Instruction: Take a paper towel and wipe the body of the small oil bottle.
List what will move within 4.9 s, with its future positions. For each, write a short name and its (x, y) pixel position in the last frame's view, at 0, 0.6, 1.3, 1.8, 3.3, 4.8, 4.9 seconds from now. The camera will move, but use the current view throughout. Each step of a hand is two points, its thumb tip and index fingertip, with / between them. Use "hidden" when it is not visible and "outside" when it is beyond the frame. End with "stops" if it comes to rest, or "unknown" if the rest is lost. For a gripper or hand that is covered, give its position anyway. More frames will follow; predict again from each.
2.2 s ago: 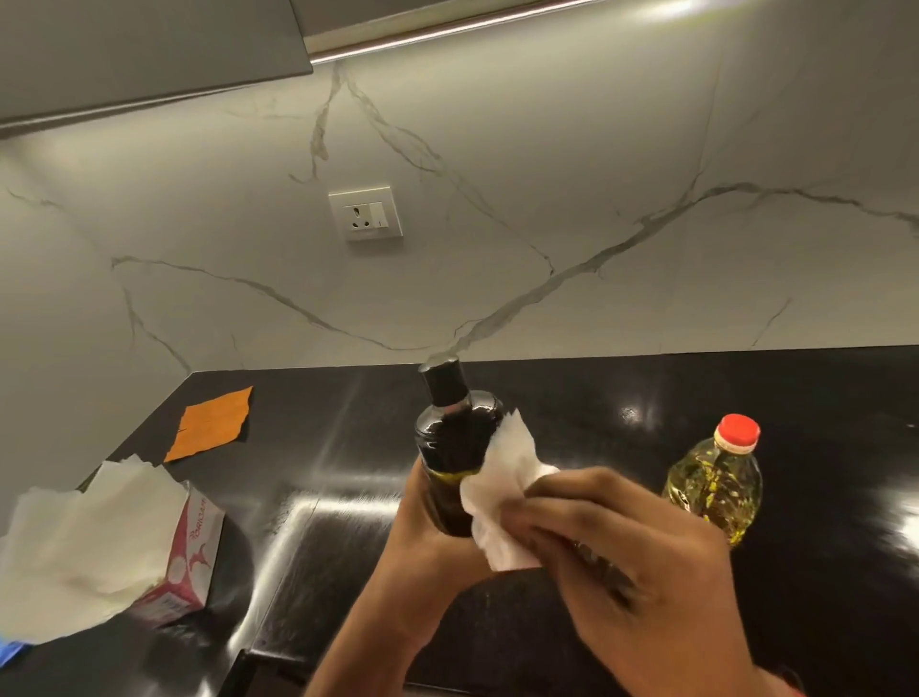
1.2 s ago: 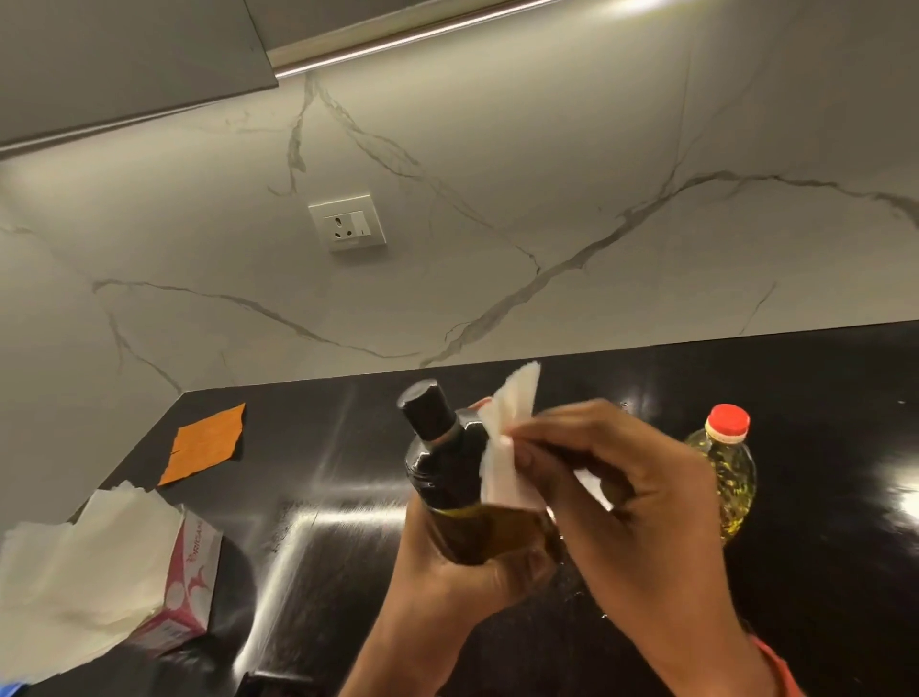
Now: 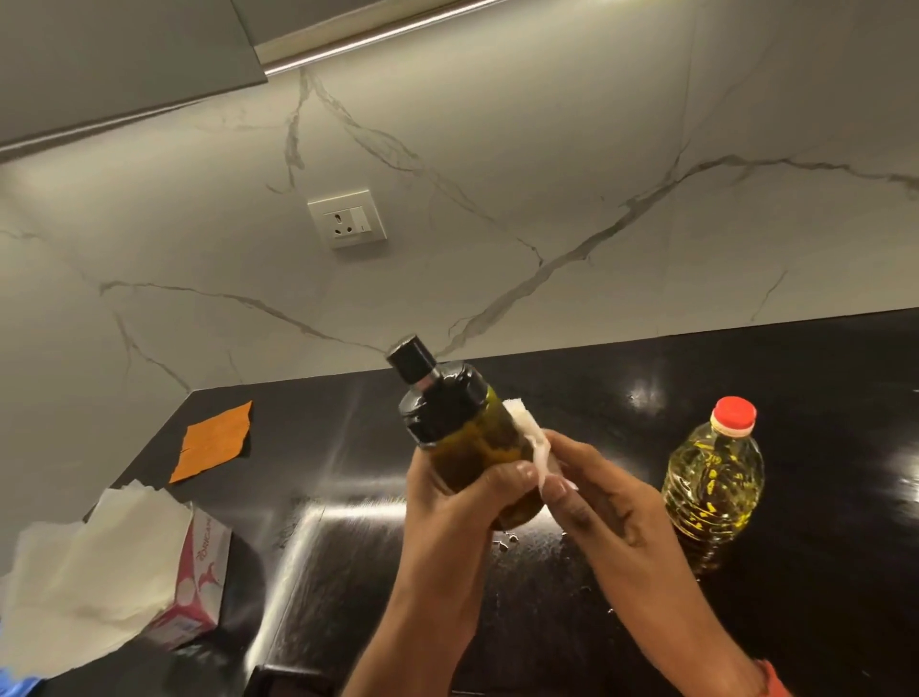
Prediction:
small dark oil bottle with black cap: (462, 434) (481, 393) (473, 402) (469, 403) (486, 371) (440, 360) (442, 365)
white paper towel: (536, 443) (560, 420) (526, 393) (505, 376) (569, 430) (420, 432) (414, 450)
left hand: (540, 483)/(511, 409) (530, 401)/(539, 345) (518, 401)/(508, 373) (517, 418)/(509, 374) (554, 411)/(542, 338) (404, 341)/(493, 361) (411, 333)/(482, 333)
right hand: (534, 485)/(522, 436) (527, 467)/(523, 401) (542, 407)/(528, 382) (523, 382)/(511, 347) (496, 473)/(504, 382) (429, 448)/(412, 429) (420, 466)/(403, 468)

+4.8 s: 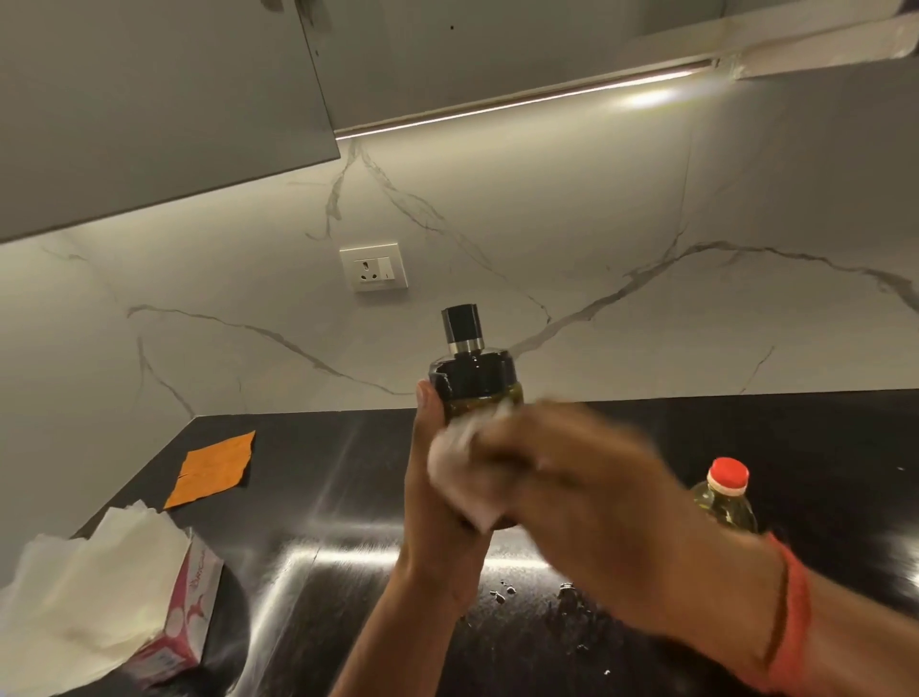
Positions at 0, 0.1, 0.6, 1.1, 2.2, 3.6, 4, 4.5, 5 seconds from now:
small dark oil bottle with black cap: (477, 402) (477, 407) (466, 408) (454, 409) (473, 360) (486, 417) (467, 378) (502, 379) (472, 383)
white paper towel: (462, 463) (460, 477) (483, 481) (503, 484) (523, 405) (469, 348) (485, 433) (565, 396) (527, 403)
left hand: (448, 384)/(522, 407) (459, 377)/(510, 382) unknown
right hand: (471, 477)/(454, 460) (466, 490)/(447, 493) unknown

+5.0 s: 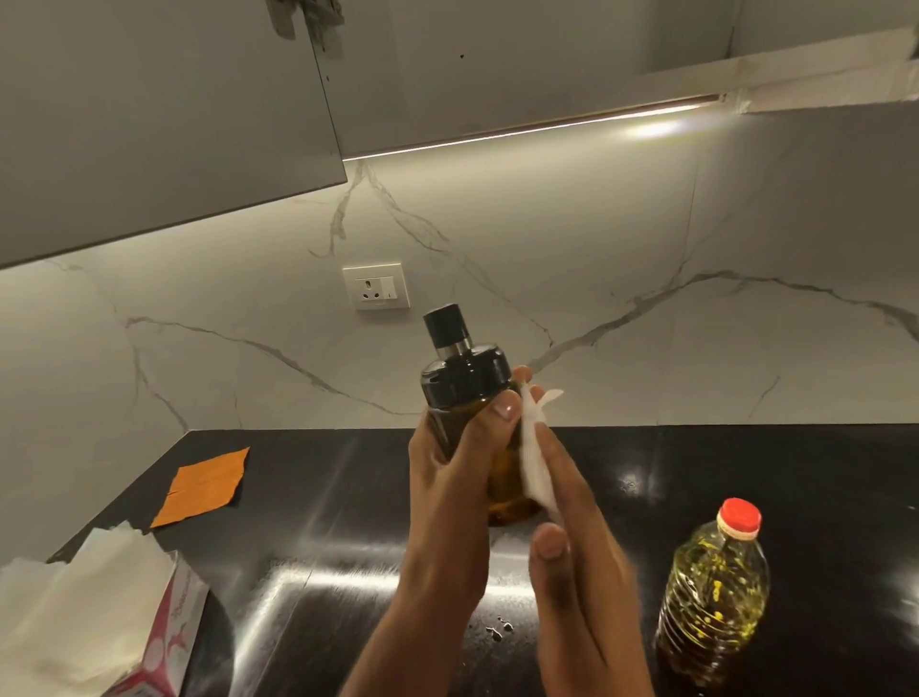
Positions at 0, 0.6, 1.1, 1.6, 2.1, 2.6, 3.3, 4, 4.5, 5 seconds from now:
small dark oil bottle with black cap: (477, 420) (478, 437) (478, 450) (459, 426) (452, 430) (482, 420) (480, 421) (488, 428) (514, 452) (523, 469)
white paper towel: (536, 448) (496, 417) (480, 388) (470, 482) (516, 484) (568, 453) (511, 397) (571, 452) hidden hidden
left hand: (517, 422)/(523, 392) (463, 403)/(495, 419) (464, 412)/(498, 425) (436, 408)/(481, 418) (425, 404)/(465, 399) (537, 452)/(539, 400) (502, 402)/(517, 410) (535, 446)/(519, 400) (576, 481)/(530, 420) (581, 493)/(540, 434)
right hand: (544, 537)/(537, 429) (516, 437)/(503, 404) (504, 402)/(489, 365) (497, 485)/(479, 457) (499, 519)/(510, 456) (516, 529)/(506, 425) (530, 402)/(516, 373) (547, 482)/(547, 450) (523, 524)/(509, 493) (530, 532)/(518, 502)

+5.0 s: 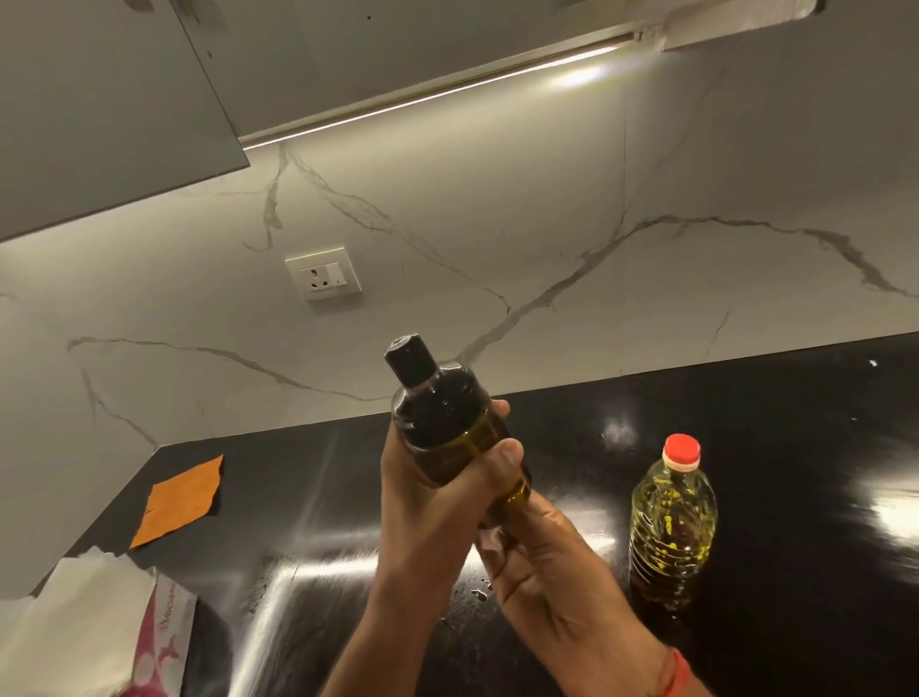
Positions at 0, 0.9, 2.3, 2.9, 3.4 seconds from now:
small dark oil bottle with black cap: (455, 435) (454, 439) (436, 428) (447, 435) (442, 420)
white paper towel: hidden (541, 472) (541, 437) (537, 449) hidden
left hand: (507, 450)/(474, 399) (509, 449)/(477, 408) (481, 424)/(451, 386) (500, 435)/(466, 394) (498, 431)/(469, 391)
right hand: (475, 495)/(464, 468) (518, 475)/(501, 450) (546, 458)/(536, 435) (516, 474)/(506, 439) (489, 495)/(478, 465)

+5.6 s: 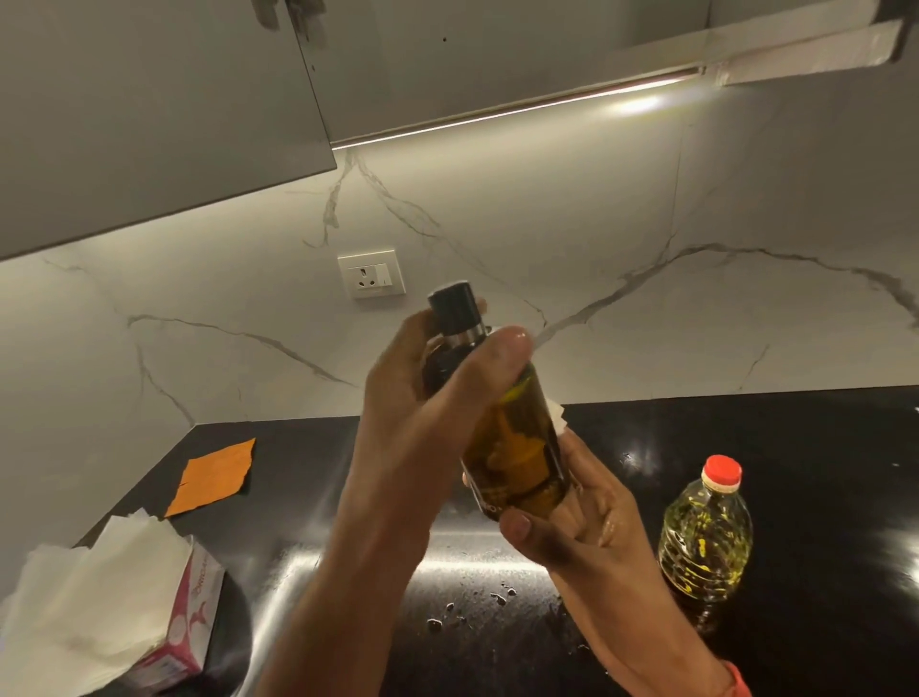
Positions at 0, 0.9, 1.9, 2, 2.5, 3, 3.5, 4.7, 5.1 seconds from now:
small dark oil bottle with black cap: (498, 410) (522, 460) (467, 432) (471, 433) (480, 407) (474, 412) (488, 382) (481, 385) (478, 394)
white paper towel: (556, 418) hidden (549, 441) (549, 411) (501, 414) (523, 396) (465, 409) (487, 418) (508, 353)
left hand: (510, 340)/(503, 304) (574, 423)/(595, 383) (524, 458)/(535, 415) (527, 463)/(537, 413) (539, 481)/(518, 412) (523, 417)/(535, 392) (395, 383)/(510, 384) (416, 361)/(504, 362) (401, 384)/(506, 374)
right hand: (495, 521)/(502, 413) (470, 595)/(474, 512) (555, 454)/(557, 426) (557, 430)/(581, 369) (513, 442)/(496, 425) (519, 416)/(515, 385) (454, 444)/(446, 443) (503, 441)/(483, 418) (528, 383)/(518, 374)

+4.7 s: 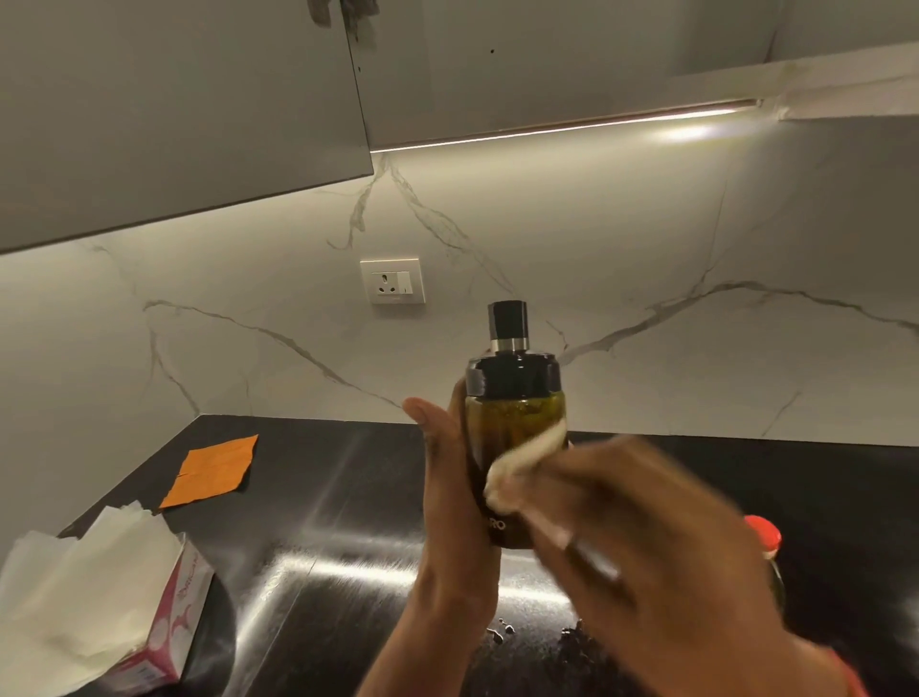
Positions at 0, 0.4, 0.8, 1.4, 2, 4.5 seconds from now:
small dark oil bottle with black cap: (514, 425) (510, 435) (516, 459) (514, 461) (587, 526) hidden
white paper towel: (521, 466) (550, 395) (632, 395) (554, 444) (514, 431) hidden
left hand: (450, 397)/(538, 398) (429, 418)/(541, 414) (590, 507)/(529, 403) (596, 529)/(536, 412) (641, 600)/(553, 419) unknown
right hand: (538, 496)/(515, 465) (569, 431)/(558, 419) (625, 406)/(633, 374) (584, 473)/(572, 447) (530, 427)/(511, 420) unknown

